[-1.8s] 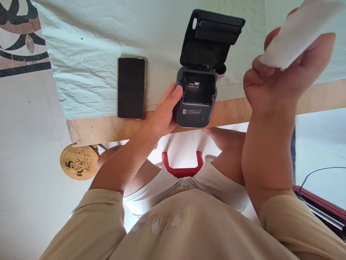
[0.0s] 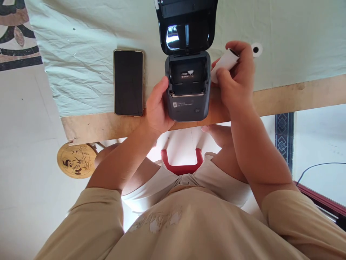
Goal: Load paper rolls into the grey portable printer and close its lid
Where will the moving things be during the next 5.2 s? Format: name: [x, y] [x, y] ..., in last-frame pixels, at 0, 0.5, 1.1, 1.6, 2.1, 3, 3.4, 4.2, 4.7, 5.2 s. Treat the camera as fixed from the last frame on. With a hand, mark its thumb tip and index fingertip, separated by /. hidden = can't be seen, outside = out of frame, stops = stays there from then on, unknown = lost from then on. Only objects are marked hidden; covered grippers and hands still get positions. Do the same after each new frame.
grey portable printer: [188, 84] [189, 86] [193, 89] [192, 92] [193, 91] [195, 90] [194, 87] [192, 91] stops
paper roll with wide black core: [224, 65] [224, 63] [229, 61] [202, 74] [195, 87] [195, 91] [195, 94] [190, 114] stops
left hand: [165, 76]/[187, 77] [167, 76]/[188, 76] [175, 79]/[188, 81] [180, 80]/[190, 79] [180, 81]/[186, 77] [190, 99]/[185, 71] [192, 100]/[184, 70] [179, 86]/[185, 71] [185, 89]/[186, 79] [186, 86]/[187, 82]
right hand: [220, 73]/[226, 48] [215, 76]/[219, 52] [220, 84]/[217, 48] [210, 86]/[207, 78] [201, 96]/[200, 99] [218, 78]/[215, 54] [213, 86]/[208, 60] unknown

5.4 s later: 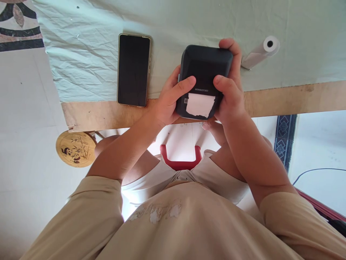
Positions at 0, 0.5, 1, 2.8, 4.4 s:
paper roll with wide black core: [200, 105] [199, 103] [197, 102] [250, 53] [237, 57]
left hand: [193, 74]/[197, 70] [177, 69]/[198, 70] [175, 60]/[201, 67] [183, 65]/[203, 68] [184, 66]/[198, 68]

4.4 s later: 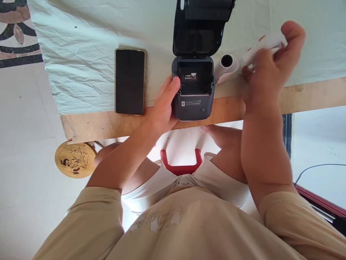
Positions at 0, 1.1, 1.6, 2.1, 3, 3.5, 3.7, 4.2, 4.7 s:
paper roll with narrow core: hidden [204, 77] [205, 77] [200, 83] [197, 93] [198, 98] [197, 106] [200, 109] [192, 113]
left hand: [177, 76]/[191, 77] [186, 82]/[193, 77] [186, 81]/[194, 78] [185, 80]/[194, 79] [193, 99]/[184, 67] [196, 109]/[182, 64] [196, 107]/[178, 62] [199, 110]/[178, 59] [186, 88]/[190, 68]

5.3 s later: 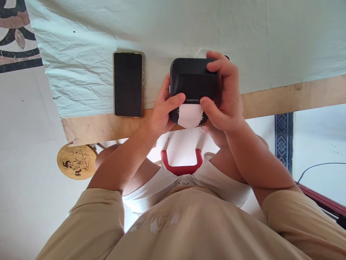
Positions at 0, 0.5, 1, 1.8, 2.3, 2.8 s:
paper roll with narrow core: [190, 115] [193, 114] [190, 115] [194, 91] [285, 51] [268, 53]
left hand: [185, 91]/[186, 70] [171, 80]/[188, 79] [170, 79]/[187, 81] [178, 82]/[191, 82] [179, 80]/[194, 82] [177, 79]/[193, 81]
right hand: [204, 104]/[209, 68] [218, 95]/[216, 68] [202, 106]/[211, 70] [203, 84]/[197, 79] [286, 50]/[263, 26] [244, 55]/[242, 44]

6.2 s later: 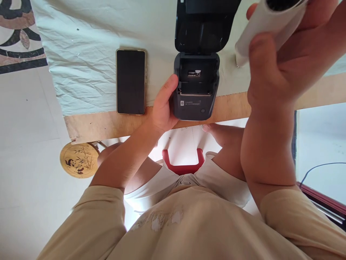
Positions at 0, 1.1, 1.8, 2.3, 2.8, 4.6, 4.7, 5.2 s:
paper roll with wide black core: [270, 25] [194, 82] [197, 86] [201, 105] [196, 111] [197, 107] [200, 102] [205, 80]
left hand: [176, 73]/[197, 77] [183, 79]/[191, 75] [193, 92]/[189, 74] [199, 101]/[190, 69] [187, 85]/[193, 79] [175, 73]/[203, 76] [178, 72]/[206, 73] [185, 76]/[201, 76]
right hand: [262, 33]/outside [196, 93]/[192, 95] [211, 91]/[230, 48] [216, 86]/[212, 69] [208, 90]/[213, 52] [212, 97]/[220, 47] [218, 85]/[228, 42] [220, 53]/[216, 54]

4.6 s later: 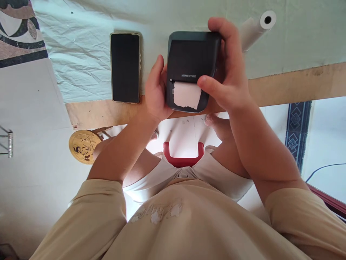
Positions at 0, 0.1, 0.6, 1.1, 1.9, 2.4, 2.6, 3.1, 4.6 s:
grey portable printer: [192, 72] [192, 70] [192, 72] [195, 74] [189, 69] [188, 69] [188, 70] [187, 70] [184, 70]
paper roll with wide black core: [187, 95] [189, 88] [195, 64] [201, 75] [231, 45] [219, 48] stops
paper roll with narrow core: [258, 27] [258, 27] [258, 27] [258, 27] [258, 27] [258, 27] [258, 27] hidden [185, 70]
left hand: [165, 57]/[194, 59] [167, 55]/[196, 55] [175, 60]/[193, 60] [184, 63]/[193, 61] [170, 58]/[187, 59] [170, 56]/[184, 57] [170, 57]/[184, 59] [168, 58]/[185, 58] [175, 65]/[178, 57]
right hand: [201, 82]/[211, 23] [207, 68]/[220, 16] [211, 30]/[207, 32] [208, 75]/[205, 59] [218, 53]/[225, 46] [226, 57]/[239, 27] [245, 46]/[267, 9] unknown

